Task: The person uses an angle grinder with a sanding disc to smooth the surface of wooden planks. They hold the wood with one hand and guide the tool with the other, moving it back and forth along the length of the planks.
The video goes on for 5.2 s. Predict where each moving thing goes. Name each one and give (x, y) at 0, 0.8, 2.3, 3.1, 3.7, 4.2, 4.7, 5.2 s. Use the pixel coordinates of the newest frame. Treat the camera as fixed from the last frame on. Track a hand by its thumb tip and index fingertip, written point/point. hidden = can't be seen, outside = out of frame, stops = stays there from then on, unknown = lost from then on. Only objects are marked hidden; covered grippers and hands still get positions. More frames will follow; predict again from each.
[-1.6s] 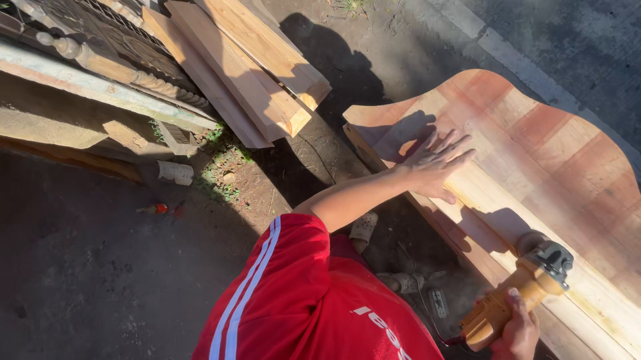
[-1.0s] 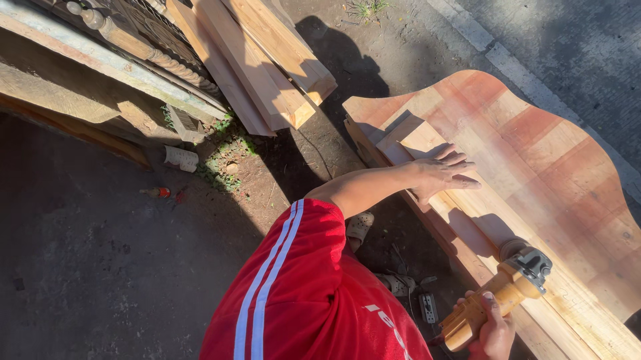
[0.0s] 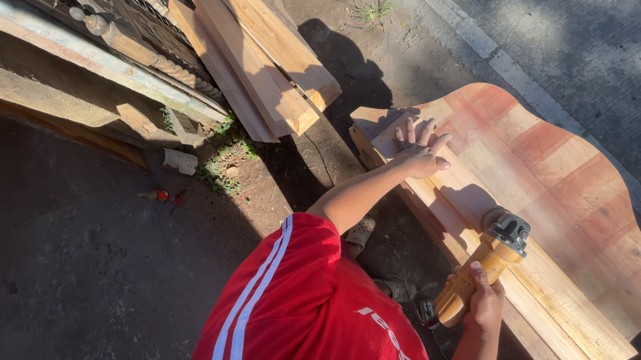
yellow angle grinder with sanding disc: (486, 264) (479, 260) (540, 348) outside (535, 340) outside outside outside
left hand: (449, 165)/(448, 136) (446, 162)/(451, 137) (433, 176)/(442, 130) (449, 208)/(457, 160) (448, 206)/(454, 160) (446, 213)/(454, 163) (452, 210)/(455, 160) (450, 206)/(457, 158)
right hand: (477, 264)/(473, 264) (466, 260)/(462, 256) (529, 343)/(520, 339) outside (521, 344)/(515, 336) outside outside/(550, 355) outside

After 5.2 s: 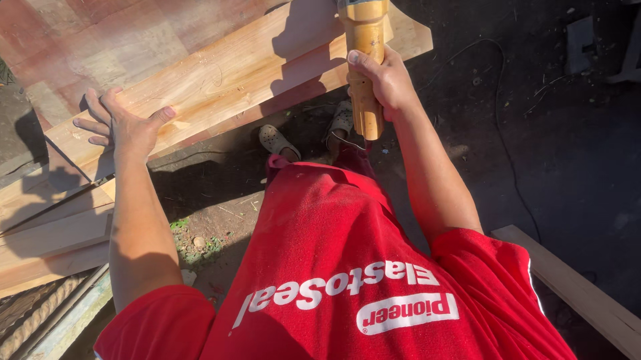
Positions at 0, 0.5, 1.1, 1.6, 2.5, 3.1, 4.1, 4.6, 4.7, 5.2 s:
yellow angle grinder with sanding disc: (366, 45) (254, 97) (176, 128) (281, 81) (367, 78) (329, 87) (200, 135) (228, 126) (188, 143) (219, 127)
left hand: (172, 113)/(108, 89) (178, 143)/(132, 103) (148, 149)/(102, 120) (168, 152)/(110, 120) (161, 157)/(102, 123) (164, 155)/(101, 121) (105, 139)/(65, 121) (107, 139)/(72, 123) (106, 139)/(72, 124) (106, 139)/(68, 121)
right hand: (345, 59)/(347, 58) (245, 123)/(252, 111) (172, 149)/(182, 137) (271, 99)/(281, 94) (351, 88)/(355, 87) (317, 106)/(324, 101) (194, 156)/(207, 146) (218, 142)/(232, 136) (180, 162)/(194, 153) (210, 142)/(224, 136)

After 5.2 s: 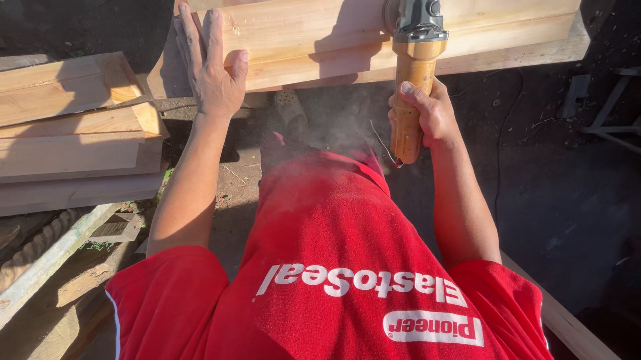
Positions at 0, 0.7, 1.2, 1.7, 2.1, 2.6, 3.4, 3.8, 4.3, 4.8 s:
yellow angle grinder with sanding disc: (416, 72) (380, 84) (479, 75) (340, 66) (476, 51) (449, 70) (559, 57) (542, 59) (555, 49) (473, 49)
left hand: (244, 49)/(214, 11) (241, 52)/(208, 10) (242, 55)/(209, 13) (258, 55)/(219, 13) (262, 54)/(241, 14) (354, 68)/(317, 4) (352, 73)/(322, 4) (356, 66)/(321, 2) (350, 58)/(318, 10) (326, 62)/(298, 27)
right hand: (404, 86)/(402, 84) (370, 106)/(371, 96) (474, 72)/(463, 74) (333, 83)/(334, 74) (465, 60)/(457, 59) (441, 90)/(438, 83) (548, 60)/(535, 61) (535, 71)/(523, 69) (550, 56)/(537, 54) (465, 68)/(456, 62)

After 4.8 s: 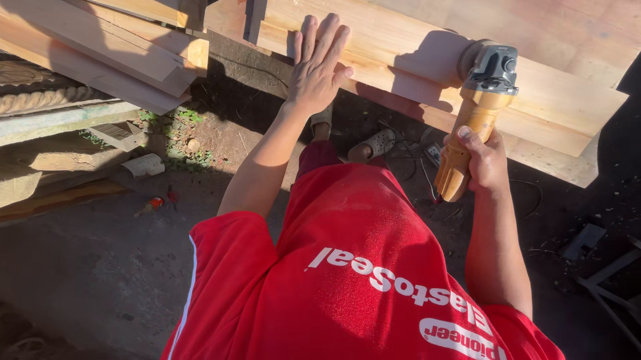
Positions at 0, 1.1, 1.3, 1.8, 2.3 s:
yellow angle grinder with sanding disc: (478, 118) (299, 39) (334, 46) (449, 102) (459, 136)
left hand: (353, 69)/(343, 25) (267, 66)/(259, 29) (261, 62)/(257, 29) (345, 66)/(339, 11) (343, 69)/(336, 4)
right hand: (463, 130)/(461, 124) (283, 58)/(303, 57) (316, 59)/(333, 59) (435, 108)/(437, 109) (447, 145)/(444, 143)

